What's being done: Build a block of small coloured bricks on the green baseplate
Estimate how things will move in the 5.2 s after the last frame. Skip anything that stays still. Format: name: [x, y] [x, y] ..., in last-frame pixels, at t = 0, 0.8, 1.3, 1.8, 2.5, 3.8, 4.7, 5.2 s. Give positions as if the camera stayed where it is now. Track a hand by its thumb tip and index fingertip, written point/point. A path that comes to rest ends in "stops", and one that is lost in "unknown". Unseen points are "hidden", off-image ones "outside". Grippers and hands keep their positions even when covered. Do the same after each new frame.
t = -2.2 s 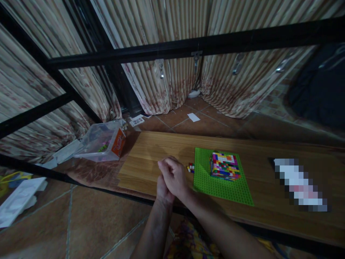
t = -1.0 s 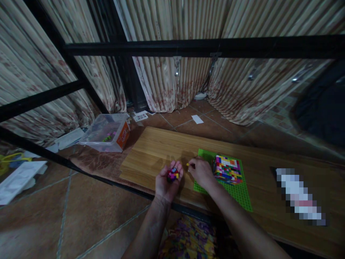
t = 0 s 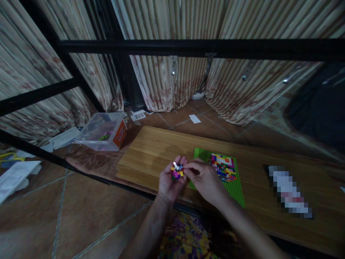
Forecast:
handful of small coloured bricks: [177, 172] [204, 193] hidden hidden [193, 173] [194, 176] [192, 174] [190, 173]
small purple brick: hidden hidden [230, 183] [231, 178] [213, 153] hidden hidden hidden
small orange brick: hidden hidden hidden [227, 186] [198, 166] [199, 168] stops
left hand: [175, 162]/[179, 157] [206, 182]/[208, 183] [235, 189]/[228, 191] [231, 185]/[226, 188] [198, 167]/[196, 170] [200, 167]/[198, 171] [202, 169]/[199, 171] [201, 170]/[199, 176]
right hand: [186, 170]/[182, 170] [220, 181]/[215, 177] [234, 183]/[228, 185] [236, 179]/[231, 179] [215, 152]/[213, 152] [221, 149]/[214, 151] [223, 156]/[216, 155] [202, 168]/[198, 169]

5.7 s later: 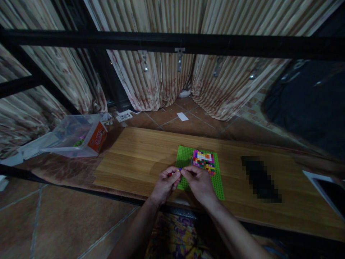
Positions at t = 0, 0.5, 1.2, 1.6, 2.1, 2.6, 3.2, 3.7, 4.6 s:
small orange brick: [180, 170] [206, 151] [199, 151] hidden hidden hidden hidden hidden hidden
small dark blue brick: hidden [178, 167] [178, 167] [179, 167] [180, 168] [181, 172] [195, 162] [201, 152] [199, 151]
right hand: [182, 170]/[180, 173] [207, 152]/[204, 152] [201, 151]/[197, 151] [201, 151]/[196, 153] [204, 152]/[201, 150] [184, 170]/[180, 173] [197, 162]/[194, 163] [202, 151]/[201, 152] [200, 152]/[199, 153]

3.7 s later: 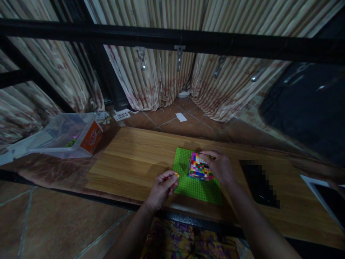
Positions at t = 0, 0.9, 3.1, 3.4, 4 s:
right hand: [201, 154]/[200, 155] [198, 155]/[197, 157] [247, 174]/[266, 177] unknown

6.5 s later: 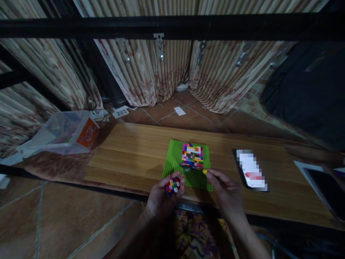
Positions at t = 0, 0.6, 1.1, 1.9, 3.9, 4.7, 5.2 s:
handful of small coloured bricks: [173, 186] [156, 170] [156, 165] [155, 164] [177, 192] hidden hidden
small yellow brick: [205, 171] [204, 168] [206, 157] [193, 145] hidden hidden hidden
small purple brick: hidden [159, 162] [162, 155] [161, 154] hidden [190, 181] [193, 179]
left hand: [172, 176]/[176, 173] [159, 160]/[162, 160] [161, 158]/[163, 154] [160, 157]/[162, 153] [180, 179]/[178, 196] [189, 179]/[185, 190] [190, 179]/[190, 187]
right hand: [208, 175]/[206, 171] [207, 171]/[204, 168] [209, 161]/[206, 158] [195, 145]/[192, 146] [186, 186]/[181, 192] [193, 184]/[189, 180] [198, 182]/[194, 179]

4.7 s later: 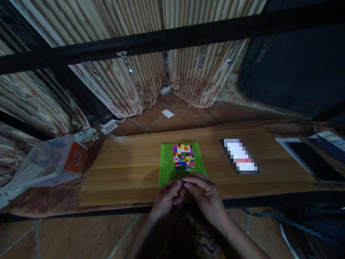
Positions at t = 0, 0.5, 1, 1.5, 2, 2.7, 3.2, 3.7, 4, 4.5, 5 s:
handful of small coloured bricks: hidden hidden [164, 188] [164, 190] [166, 190] [172, 191] [172, 195] [172, 195] [169, 192] [163, 188] [158, 184]
small purple brick: [183, 182] [186, 180] [189, 144] [184, 145] [185, 144] hidden hidden hidden hidden hidden hidden
small yellow brick: hidden hidden hidden hidden hidden [174, 188] [176, 189] [179, 186] [182, 185] [187, 182] [187, 160]
left hand: [182, 180]/[181, 192] [183, 180]/[185, 188] [166, 179]/[172, 179] [168, 180]/[172, 180] [171, 180]/[174, 181] [174, 182]/[178, 184] [173, 181]/[173, 198] [175, 183]/[178, 197] [179, 186]/[177, 200] [178, 186]/[179, 192] [161, 176]/[163, 179]
right hand: [186, 185]/[182, 182] [190, 181]/[186, 179] [191, 145]/[189, 145] [186, 145]/[184, 145] [186, 145]/[184, 146] [189, 172]/[184, 170] [180, 192]/[175, 186] [181, 189]/[178, 186] [181, 189]/[178, 189] [189, 182]/[186, 181] [200, 157]/[201, 151]

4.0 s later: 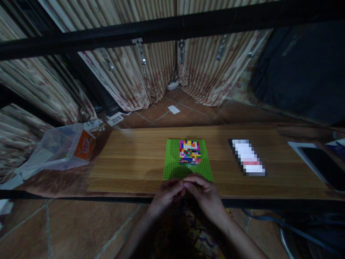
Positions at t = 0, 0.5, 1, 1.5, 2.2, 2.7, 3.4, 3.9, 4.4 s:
handful of small coloured bricks: [173, 186] [168, 181] [163, 177] hidden hidden hidden hidden hidden hidden
small yellow brick: [187, 180] [192, 177] [194, 157] [195, 141] [193, 141] [192, 141] hidden hidden hidden
left hand: [185, 181]/[182, 194] [183, 181]/[184, 187] [167, 170]/[168, 172] stops
right hand: [186, 184]/[183, 184] [195, 177]/[191, 176] [208, 154]/[208, 148] [198, 141]/[194, 140] [197, 142]/[191, 133] [196, 142]/[189, 134] [194, 138]/[193, 132] [192, 139]/[190, 136] [201, 141]/[198, 138]

